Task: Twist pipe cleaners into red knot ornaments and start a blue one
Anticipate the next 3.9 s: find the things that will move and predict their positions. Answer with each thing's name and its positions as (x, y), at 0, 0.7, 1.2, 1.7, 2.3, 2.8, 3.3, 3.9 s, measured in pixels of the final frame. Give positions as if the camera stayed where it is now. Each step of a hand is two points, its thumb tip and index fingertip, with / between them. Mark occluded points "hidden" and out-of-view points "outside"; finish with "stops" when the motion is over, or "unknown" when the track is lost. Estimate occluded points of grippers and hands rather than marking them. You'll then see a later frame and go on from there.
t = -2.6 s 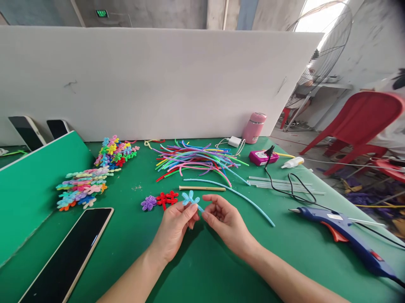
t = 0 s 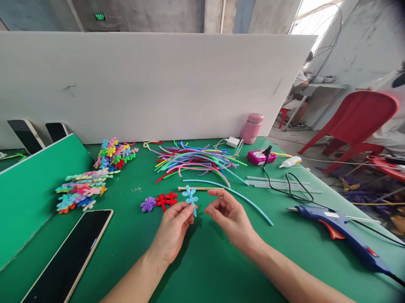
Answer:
light blue pipe cleaner ornament: (191, 199) (200, 202) (205, 208) (202, 207) (204, 206) (186, 204) (180, 202) (180, 202)
left hand: (194, 206)/(196, 208) (203, 209)/(200, 215) (200, 219)/(201, 229) (201, 225)/(199, 240) (204, 223)/(207, 234) (192, 251)/(197, 241) (196, 241)/(194, 219) (191, 230)/(187, 213)

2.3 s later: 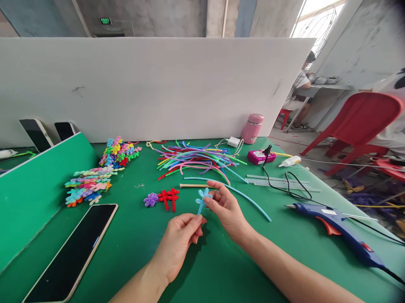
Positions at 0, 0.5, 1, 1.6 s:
light blue pipe cleaner ornament: (204, 199) (186, 199) (181, 197) (181, 197)
left hand: (203, 215)/(206, 225) (192, 241)/(197, 233) (196, 233)/(194, 214) (192, 223)/(188, 208)
right hand: (205, 197)/(207, 185) (189, 197)/(188, 184) (203, 199)/(195, 191) (241, 189)/(235, 181)

